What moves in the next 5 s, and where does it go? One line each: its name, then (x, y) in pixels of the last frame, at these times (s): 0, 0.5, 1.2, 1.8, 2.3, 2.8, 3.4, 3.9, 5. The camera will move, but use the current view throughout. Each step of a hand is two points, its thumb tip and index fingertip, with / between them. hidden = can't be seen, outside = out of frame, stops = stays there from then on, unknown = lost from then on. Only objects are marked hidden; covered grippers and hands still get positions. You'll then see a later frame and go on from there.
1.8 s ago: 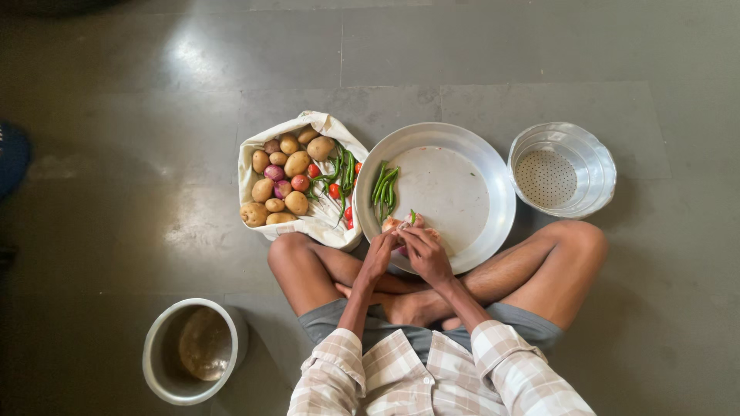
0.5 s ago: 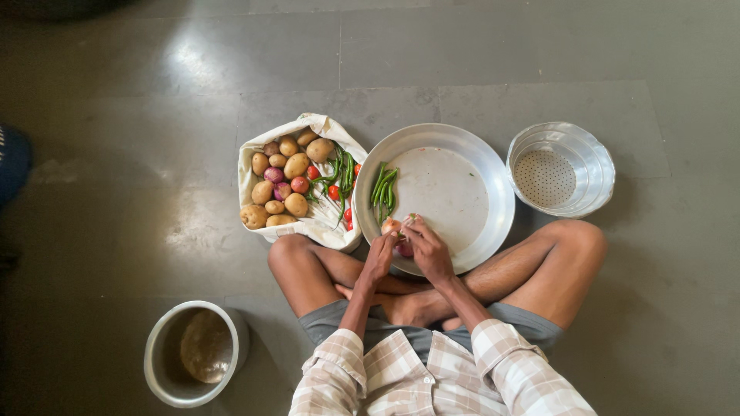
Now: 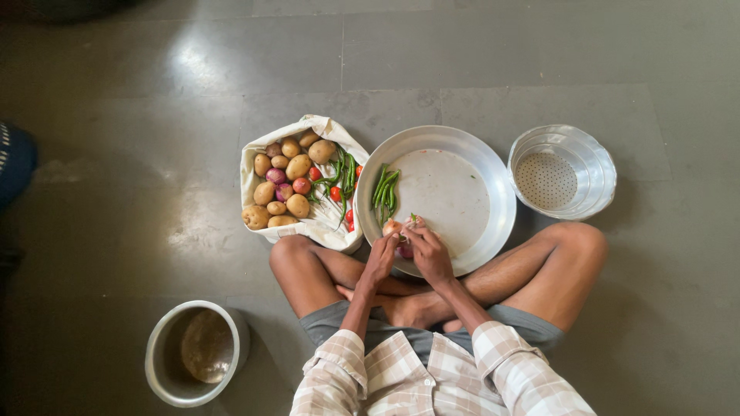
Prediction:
green chili: (405, 235) (411, 222) (411, 220) (410, 221) (404, 236) (411, 220) (404, 233) (411, 218) (408, 221)

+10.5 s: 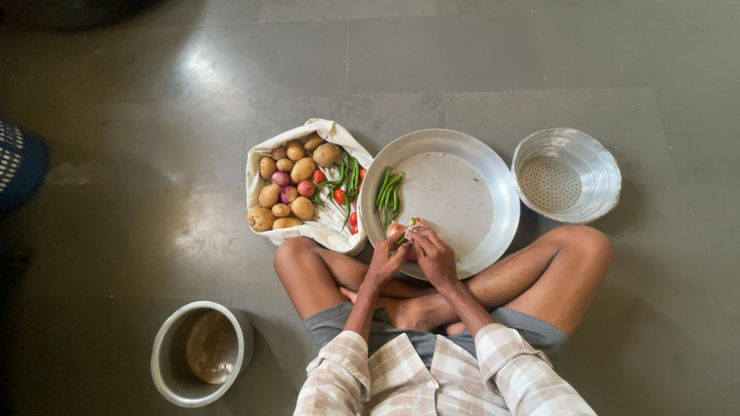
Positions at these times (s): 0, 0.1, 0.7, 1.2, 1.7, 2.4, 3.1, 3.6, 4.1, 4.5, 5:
green chili: (404, 238) (404, 237) (420, 227) (410, 235) (395, 236) (406, 231) (405, 229) (408, 230) (417, 232) (408, 236) (408, 234)
left hand: (405, 244)/(408, 226) (402, 245)/(406, 228) (403, 237)/(409, 239) (401, 235)/(410, 223) (404, 238)/(406, 229) (400, 234)/(405, 227) (397, 232)/(402, 225) (399, 234)/(403, 225) (401, 234)/(408, 230) (399, 234)/(403, 229) (405, 236)/(410, 227)

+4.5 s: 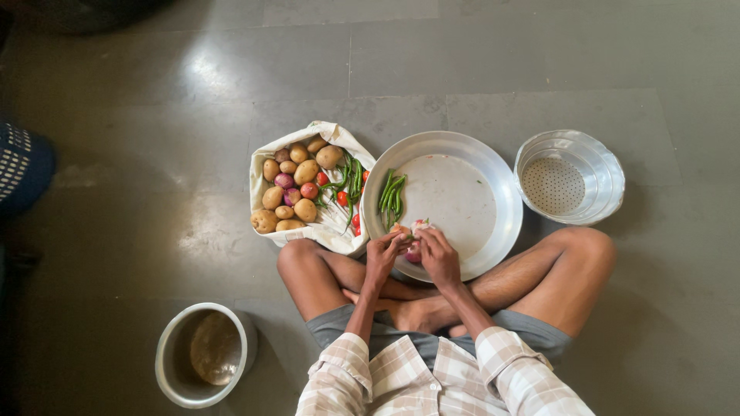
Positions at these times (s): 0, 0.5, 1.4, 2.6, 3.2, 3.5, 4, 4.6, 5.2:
green chili: (409, 238) (410, 236) (410, 235) (414, 232) (388, 195) hidden hidden hidden hidden
small whitish wiping cloth: (419, 228) (416, 229) (419, 229) (427, 229) (434, 232) stops
left hand: (400, 235)/(405, 231) (407, 238)/(412, 229) (407, 239)/(414, 231) (404, 237)/(412, 230) (389, 211)/(392, 198) (390, 208)/(393, 199) (387, 200)/(387, 189) (341, 206)/(344, 187) (345, 187)/(343, 183)
right hand: (421, 239)/(418, 231) (416, 244)/(414, 234) (418, 244)/(413, 235) (433, 235)/(429, 223) stops

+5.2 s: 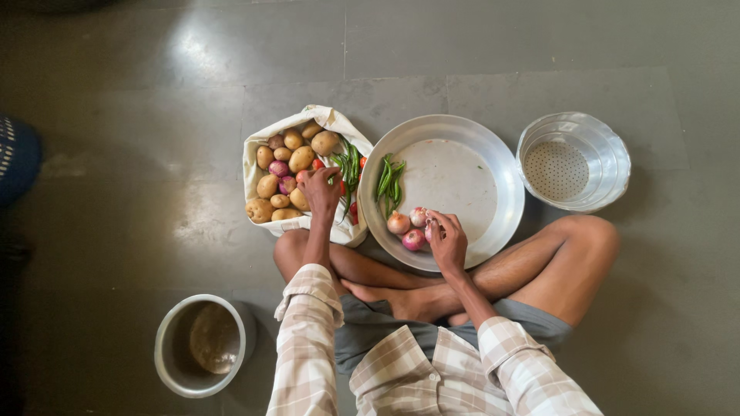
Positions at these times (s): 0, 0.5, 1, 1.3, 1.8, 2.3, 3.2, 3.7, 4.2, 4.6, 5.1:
curved green chili: (334, 177) (330, 164) (331, 188) (351, 201) (383, 223) (416, 221) (414, 219) (425, 218) (412, 226) (412, 228) (407, 231)
small whitish wiping cloth: (431, 220) (431, 219) (430, 220) (429, 218) (410, 228) (406, 232) (407, 229) (413, 222) stops
left hand: (340, 175)/(338, 171) (316, 165)/(313, 159) (339, 186)/(334, 183) (369, 191)/(365, 179) (390, 224)/(389, 206) (400, 232)/(404, 215) (408, 235)/(411, 217) (407, 234)/(410, 218) (408, 234)/(409, 219) (410, 236)/(410, 219) (405, 237)/(405, 220)
right hand: (434, 222)/(431, 211) (433, 221)/(430, 211) (432, 221)/(429, 211) (432, 219)/(429, 209) (415, 235)/(412, 226) (409, 240)/(408, 232) (411, 234)/(409, 225) (416, 229)/(415, 220) (421, 228)/(418, 216) (424, 226)/(423, 216) (418, 231)/(417, 219)

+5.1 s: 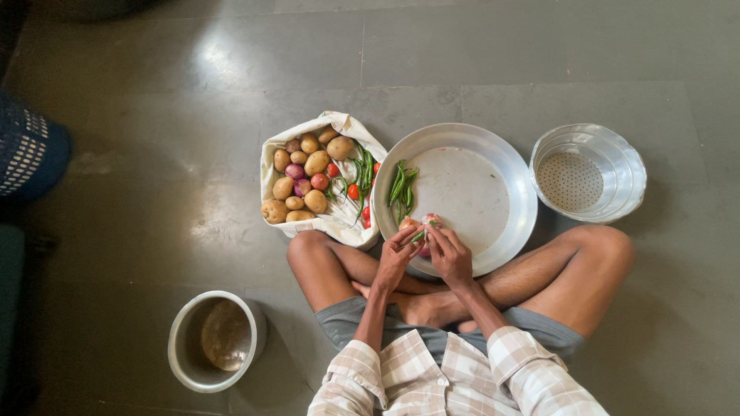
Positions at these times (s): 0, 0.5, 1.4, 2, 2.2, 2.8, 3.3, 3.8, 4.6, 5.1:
curved green chili: (419, 236) (427, 221) (421, 236) (428, 225) (424, 233) (422, 236) (429, 226) (423, 236) (431, 230) (420, 234)
right hand: (430, 236)/(429, 224) (424, 242)/(421, 232) (430, 234)/(428, 225) (425, 239)/(422, 230) (428, 237)/(425, 228) (431, 234)/(429, 226) (426, 241)/(422, 232) (431, 235)/(430, 226) (422, 245)/(420, 235) (429, 237)/(429, 227)

